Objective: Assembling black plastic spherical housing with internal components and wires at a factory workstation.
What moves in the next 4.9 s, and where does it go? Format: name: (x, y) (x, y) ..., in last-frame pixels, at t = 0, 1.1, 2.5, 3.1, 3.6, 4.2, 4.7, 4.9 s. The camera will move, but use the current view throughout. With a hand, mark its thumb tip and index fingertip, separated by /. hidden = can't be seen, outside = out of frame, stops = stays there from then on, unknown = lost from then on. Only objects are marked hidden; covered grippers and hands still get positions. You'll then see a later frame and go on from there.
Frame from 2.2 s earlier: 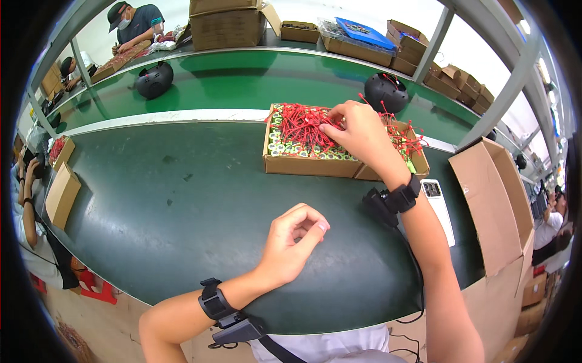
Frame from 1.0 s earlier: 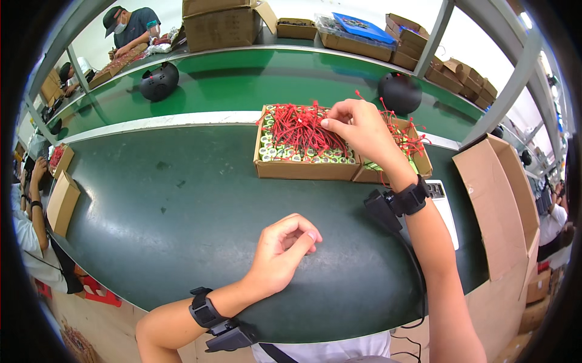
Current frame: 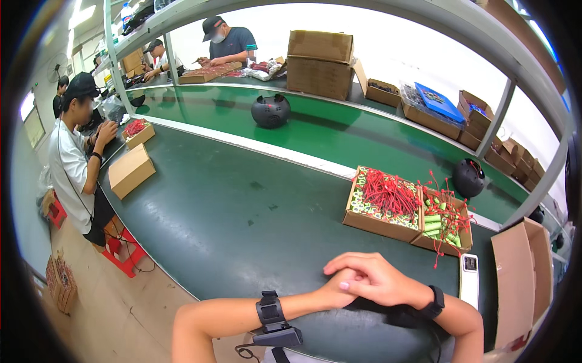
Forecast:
black spherical plastic housing with red wires: (270, 111) (270, 111) (270, 111) (270, 111) (290, 111) (392, 256) (394, 277) (392, 280)
left hand: (374, 280)/(377, 279) (380, 283)/(384, 291) (397, 290)/(372, 288) (398, 280)/(403, 275) (398, 277)/(393, 278) (371, 280)/(362, 205) (367, 308)/(389, 234) (355, 307)/(387, 237)
right hand: (341, 284)/(332, 271) (361, 287)/(347, 278) (346, 138)/(322, 83) (304, 127)/(296, 95) (321, 130)/(312, 100) (396, 298)/(405, 205) (397, 322)/(417, 259) (427, 314)/(457, 272)

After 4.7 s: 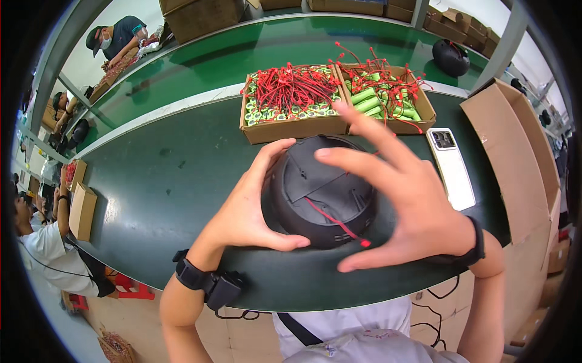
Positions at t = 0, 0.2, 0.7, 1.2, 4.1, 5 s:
black spherical plastic housing with red wires: (322, 192) (326, 195) (332, 193) (336, 208) hidden hidden
left hand: (307, 242)/(296, 139) (293, 245)/(296, 142) (320, 262)/(304, 136) (318, 274)/(316, 148) unknown
right hand: (350, 254)/(330, 160) (390, 233)/(412, 163) (390, 221)/(392, 153) (374, 268)/(364, 145) unknown

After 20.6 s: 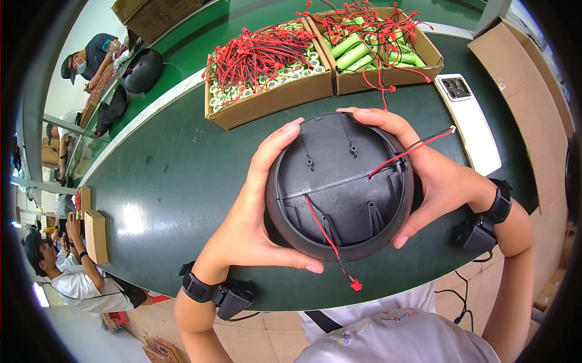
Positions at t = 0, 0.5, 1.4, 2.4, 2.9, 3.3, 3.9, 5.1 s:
black spherical plastic housing with red wires: hidden (340, 187) (344, 196) (351, 191) (373, 156) outside outside outside

